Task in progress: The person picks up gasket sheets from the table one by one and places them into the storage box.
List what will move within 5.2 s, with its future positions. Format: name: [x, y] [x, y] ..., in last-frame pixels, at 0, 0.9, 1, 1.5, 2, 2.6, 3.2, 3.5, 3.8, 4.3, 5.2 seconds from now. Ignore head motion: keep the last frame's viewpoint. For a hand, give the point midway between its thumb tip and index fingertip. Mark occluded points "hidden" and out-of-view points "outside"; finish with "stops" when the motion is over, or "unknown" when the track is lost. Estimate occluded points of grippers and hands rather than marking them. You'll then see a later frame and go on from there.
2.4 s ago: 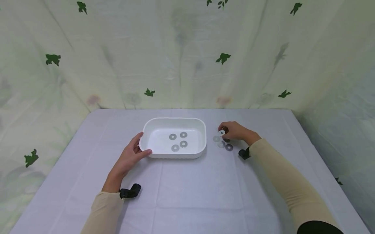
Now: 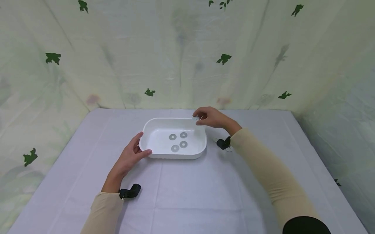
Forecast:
silver metal washer gasket: [196, 120] [192, 125] [192, 134] stops
silver metal washer gasket: [227, 140] [227, 140] [227, 140] [227, 140] [227, 140] [227, 139] [228, 138] [228, 138] [226, 135] [221, 121] [202, 121]
right hand: [190, 120] [187, 121] [188, 120] [202, 124] [219, 136] [222, 139] [222, 139] [222, 139] [220, 136] [215, 123] [196, 122]

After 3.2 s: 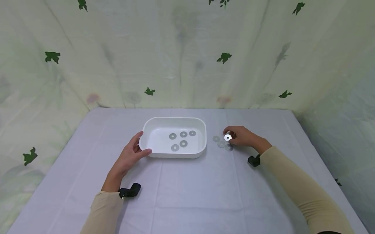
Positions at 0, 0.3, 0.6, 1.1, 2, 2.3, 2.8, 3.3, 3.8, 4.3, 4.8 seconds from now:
silver metal washer gasket: [228, 138] [228, 138] [227, 134] [221, 120] [202, 121] [200, 121] [195, 125] [193, 130] [190, 140] stops
right hand: [222, 138] [222, 138] [220, 135] [215, 122] [196, 122] [193, 122] [188, 126] [186, 131] [198, 130] [226, 144] [223, 147]

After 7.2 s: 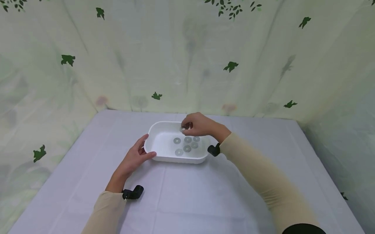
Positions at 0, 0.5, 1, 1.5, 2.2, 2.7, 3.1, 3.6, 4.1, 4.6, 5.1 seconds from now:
silver metal washer gasket: [183, 129] [163, 134] [166, 147] stops
silver metal washer gasket: [220, 145] [220, 145] [220, 145] [220, 145] [220, 145] [218, 144] [217, 143] [209, 123] [183, 132] [173, 140] [170, 146]
right hand: [177, 131] [157, 134] [184, 127] [214, 143] [215, 147] [212, 146] [210, 143] [201, 125] [177, 134] [166, 141] [165, 146]

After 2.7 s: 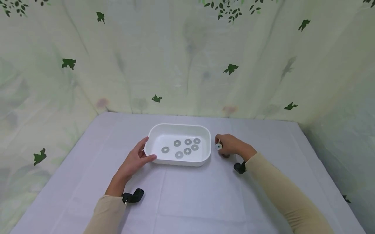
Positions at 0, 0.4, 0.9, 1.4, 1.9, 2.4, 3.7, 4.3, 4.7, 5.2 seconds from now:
silver metal washer gasket: [219, 146] [217, 145] [209, 125] [183, 135] [173, 142] [170, 148] [172, 157] stops
right hand: [212, 148] [210, 145] [201, 127] [177, 136] [166, 143] [165, 149] [219, 142] [220, 154] stops

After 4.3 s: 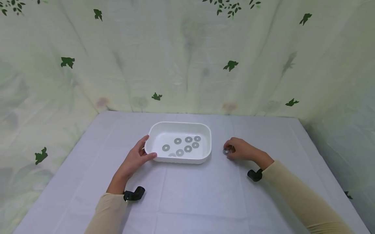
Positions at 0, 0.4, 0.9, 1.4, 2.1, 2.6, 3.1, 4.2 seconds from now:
silver metal washer gasket: [226, 151] [227, 151] [226, 149] [226, 148] [219, 127] [206, 122] [186, 122] [169, 140]
right hand: [220, 152] [221, 152] [221, 150] [220, 149] [212, 128] [199, 123] [179, 124] [164, 126]

